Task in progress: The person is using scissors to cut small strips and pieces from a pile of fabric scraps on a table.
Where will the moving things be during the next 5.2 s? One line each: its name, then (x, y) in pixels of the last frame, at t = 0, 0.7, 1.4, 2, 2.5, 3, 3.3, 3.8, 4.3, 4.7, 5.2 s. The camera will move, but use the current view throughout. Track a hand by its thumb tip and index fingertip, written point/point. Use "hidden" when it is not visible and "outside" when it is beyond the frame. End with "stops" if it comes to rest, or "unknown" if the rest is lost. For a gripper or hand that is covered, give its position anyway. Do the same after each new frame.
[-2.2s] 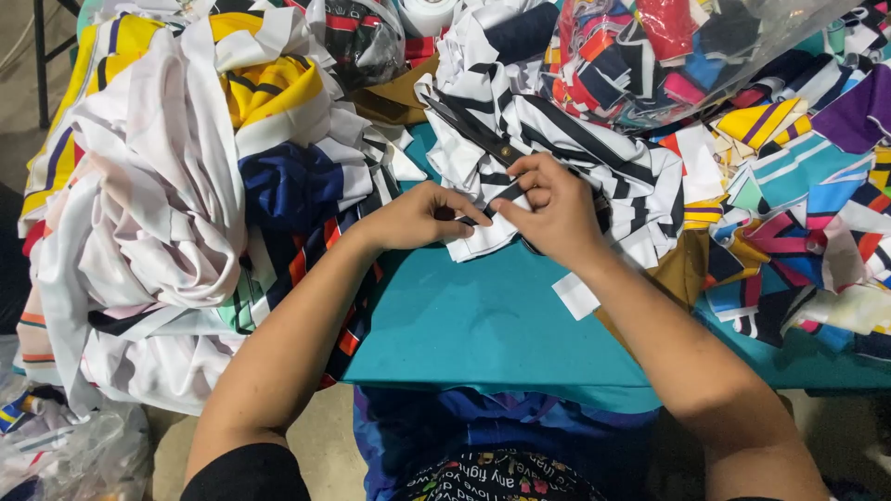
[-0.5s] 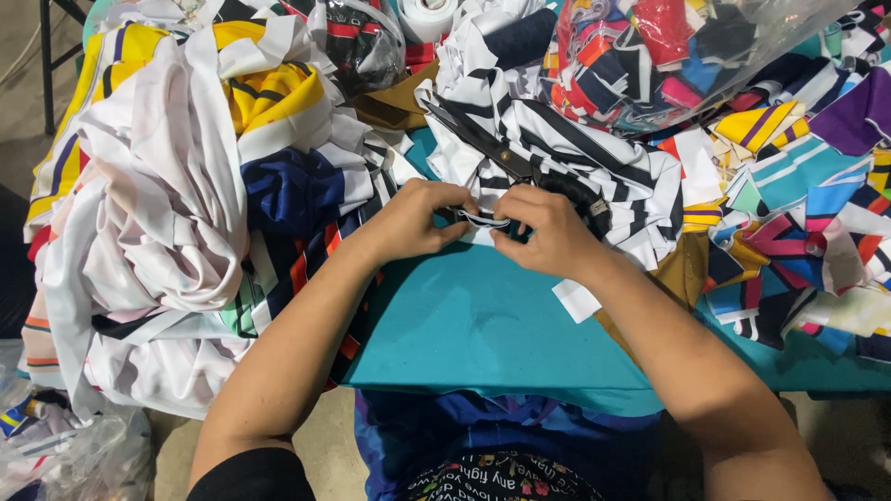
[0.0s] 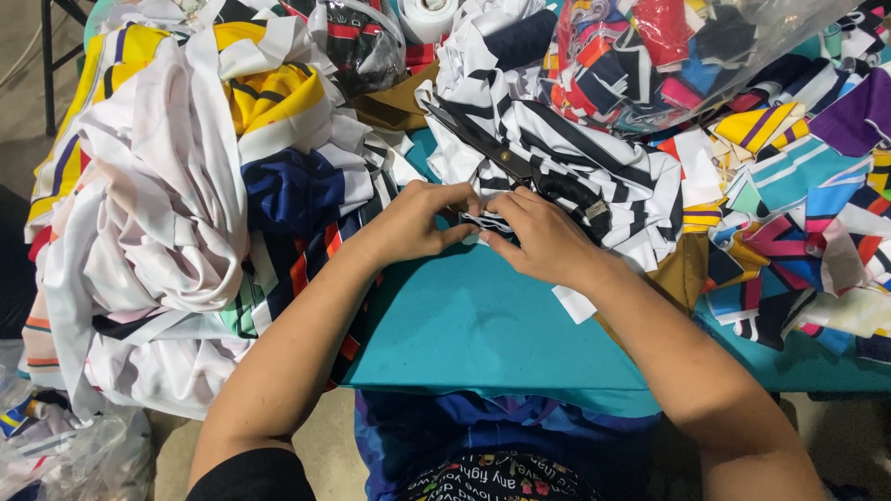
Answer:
left hand: (476, 229)/(481, 214) (473, 228)/(477, 215) (464, 227)/(463, 220) (479, 220)/(475, 215) (481, 223)/(477, 218) (482, 226)/(479, 220) (480, 217)/(478, 210) (482, 219)/(487, 209) (480, 217)/(487, 206) (476, 215)/(488, 206) (470, 212)/(486, 214)
right hand: (484, 235)/(487, 214) (490, 222)/(493, 217) (489, 226)/(490, 217) (498, 219)/(494, 213) (499, 219)/(496, 217) (497, 222)/(493, 215) (492, 225)/(487, 213) (499, 219)/(490, 213) (495, 224)/(488, 210) (496, 218)/(491, 209) (496, 215)/(487, 210)

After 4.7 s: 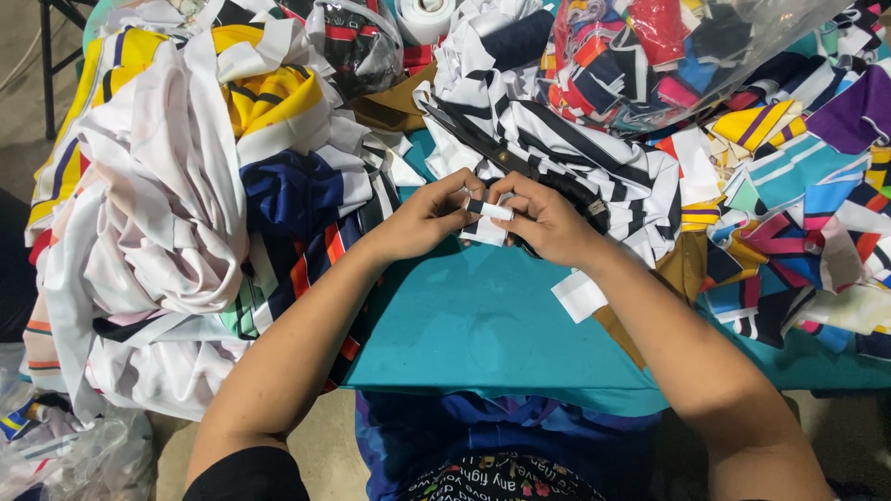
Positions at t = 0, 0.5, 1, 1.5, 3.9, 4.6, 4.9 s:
left hand: (475, 213)/(487, 205) (469, 211)/(485, 212) (477, 214)/(485, 209) (482, 214)/(488, 187) (520, 186)/(515, 195) (517, 172)/(515, 177) (463, 122)/(449, 133)
right hand: (495, 217)/(490, 208) (495, 213)/(486, 209) (502, 209)/(488, 207) (498, 211)/(491, 196) (820, 29)/(815, 25) (664, 219)/(657, 196) (562, 173)/(570, 178)

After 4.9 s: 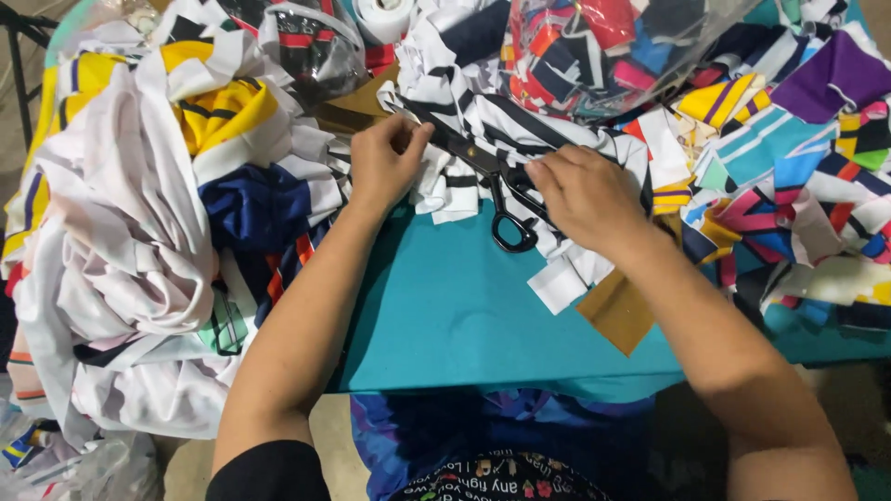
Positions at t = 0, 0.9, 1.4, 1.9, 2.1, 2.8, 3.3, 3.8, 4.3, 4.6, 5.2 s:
large black scissors: (473, 153) (486, 138) (462, 163) (422, 170) (430, 165) (518, 106) (501, 115) (506, 110) (550, 88) (567, 78) (547, 89)
black-and-white striped fabric: (522, 143) (522, 143) (522, 143) (522, 143) (522, 143) (494, 176) (493, 194) (500, 181) (504, 179) (490, 171) (478, 157)
left hand: (430, 126)/(417, 138) (437, 117)/(436, 142) (483, 149)/(476, 134) (419, 129)/(411, 134) (437, 138)/(429, 144) (458, 169)/(471, 147) (468, 191)/(486, 176) (433, 142)/(447, 156) (458, 194)/(459, 163) (371, 118)/(383, 81) (432, 152)/(400, 136)
right hand: (531, 171)/(540, 175) (524, 194)/(539, 172) (498, 219)/(482, 186) (475, 234)/(470, 190) (451, 258)/(441, 191) (513, 186)/(540, 135) (512, 189)/(533, 139) (529, 190)/(536, 140) (539, 169)/(565, 119) (540, 155)/(582, 108) (518, 168)/(557, 113)

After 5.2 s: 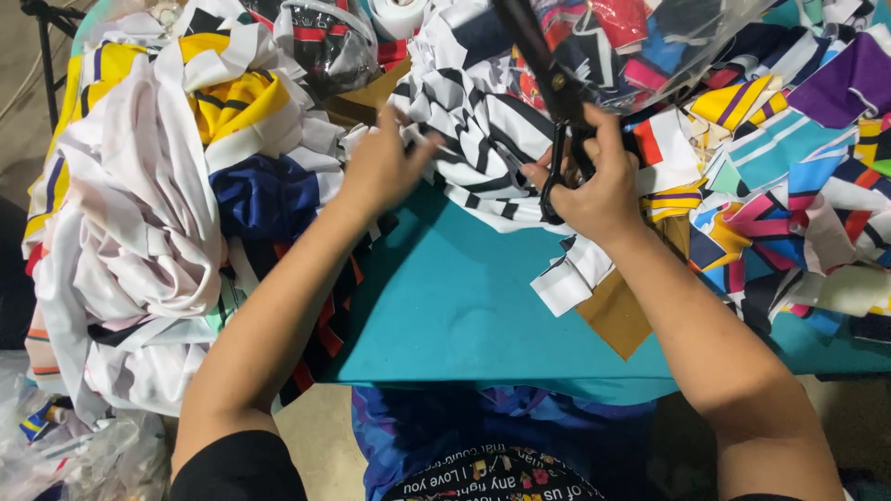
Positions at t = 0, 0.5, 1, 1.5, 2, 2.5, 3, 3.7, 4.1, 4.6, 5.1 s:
large black scissors: (558, 84) (506, 127) (546, 121) (607, 92) (569, 83) (527, 110) (540, 107) (642, 100) (625, 77) (511, 121) (568, 101)
black-and-white striped fabric: (487, 150) (469, 155) (476, 156) (490, 162) (473, 165) (475, 172) (472, 158) (492, 172) (480, 170) (448, 166) (460, 151)
left hand: (442, 146)/(412, 128) (408, 114)/(398, 85) (429, 139)/(404, 125) (485, 239)/(485, 209) (396, 129)/(410, 113) (450, 180)/(455, 168) (430, 160)/(437, 201) (472, 201)/(416, 212) (425, 152)/(410, 117) (395, 136)/(382, 78) (493, 228)/(478, 228)
right hand: (527, 163)/(568, 108) (514, 207)/(534, 152) (523, 185)/(546, 136) (557, 158)/(593, 118) (529, 156)/(571, 114) (512, 183)/(542, 136) (529, 172)/(547, 134) (585, 131)/(636, 99) (573, 133)/(621, 95) (516, 193)/(543, 144) (535, 164)/(551, 121)

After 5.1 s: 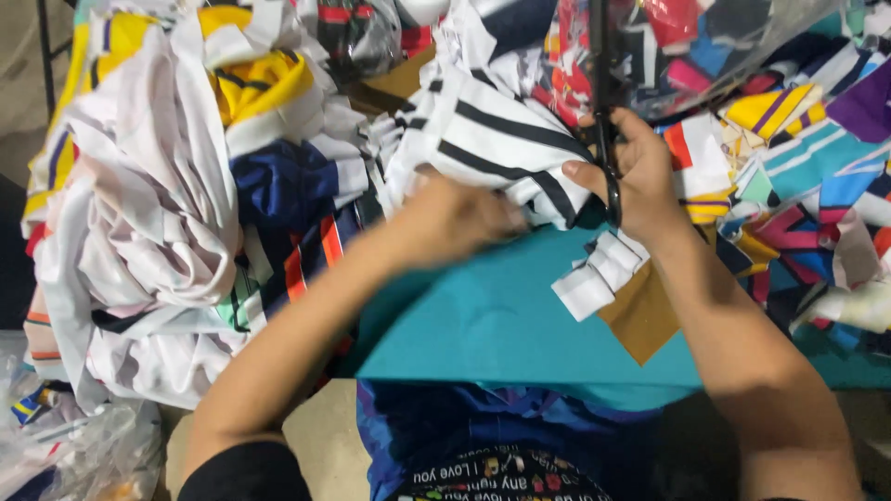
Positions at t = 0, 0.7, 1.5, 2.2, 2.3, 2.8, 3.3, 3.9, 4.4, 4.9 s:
large black scissors: (601, 100) (592, 61) (636, 66) (556, 113) (537, 111) (590, 106) (563, 117) (550, 101) (548, 95) (547, 94)
black-and-white striped fabric: (490, 146) (472, 107) (514, 139) (484, 147) (480, 144) (495, 147) (483, 142) (489, 139) stops
left hand: (521, 228)/(504, 226) (411, 91)/(428, 141) (459, 154)/(459, 129) (453, 147)/(413, 85) (447, 144)/(399, 81) (467, 172)/(475, 128) (478, 185)/(484, 129) (470, 202)/(493, 170) (482, 146)/(496, 119) (466, 149)/(490, 128)
right hand: (563, 163)/(581, 120) (544, 124)/(574, 82) (576, 121)/(626, 66) (533, 184)/(550, 137) (527, 186)/(545, 142) (555, 181)/(571, 119) (534, 182)/(558, 124) (524, 188)/(554, 124) (523, 176)/(560, 115) (523, 176)/(559, 113)

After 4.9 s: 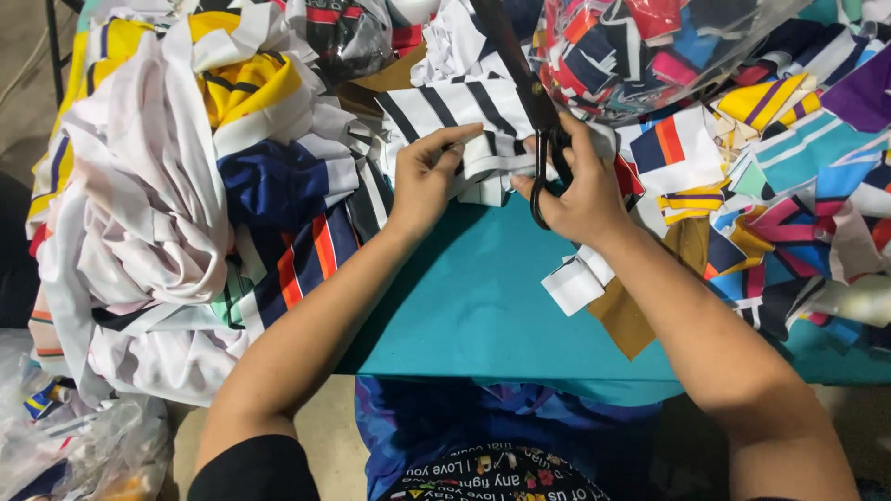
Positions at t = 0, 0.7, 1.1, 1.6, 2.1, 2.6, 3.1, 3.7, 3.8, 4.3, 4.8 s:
large black scissors: (535, 92) (537, 180) (550, 218) (500, 151) (496, 168) (489, 182) (496, 179) (493, 181) (492, 182) (494, 198) (512, 235)
left hand: (457, 149)/(480, 127) (451, 143)/(448, 100) (448, 166)/(466, 166) (444, 125)/(441, 87) (428, 99)/(427, 69) (441, 129)/(463, 113) (447, 165)/(473, 171) (434, 111)/(433, 73) (432, 104)/(429, 67) (427, 94)/(423, 59) (434, 100)/(426, 55)
right hand: (513, 175)/(547, 111) (564, 242)/(523, 215) (578, 239)/(537, 261) (565, 189)/(480, 156) (568, 217)/(497, 213) (556, 267)/(476, 208) (555, 251)/(481, 220) (547, 255)/(491, 231) (547, 256)/(491, 232) (556, 262)/(499, 248) (586, 305)/(513, 285)

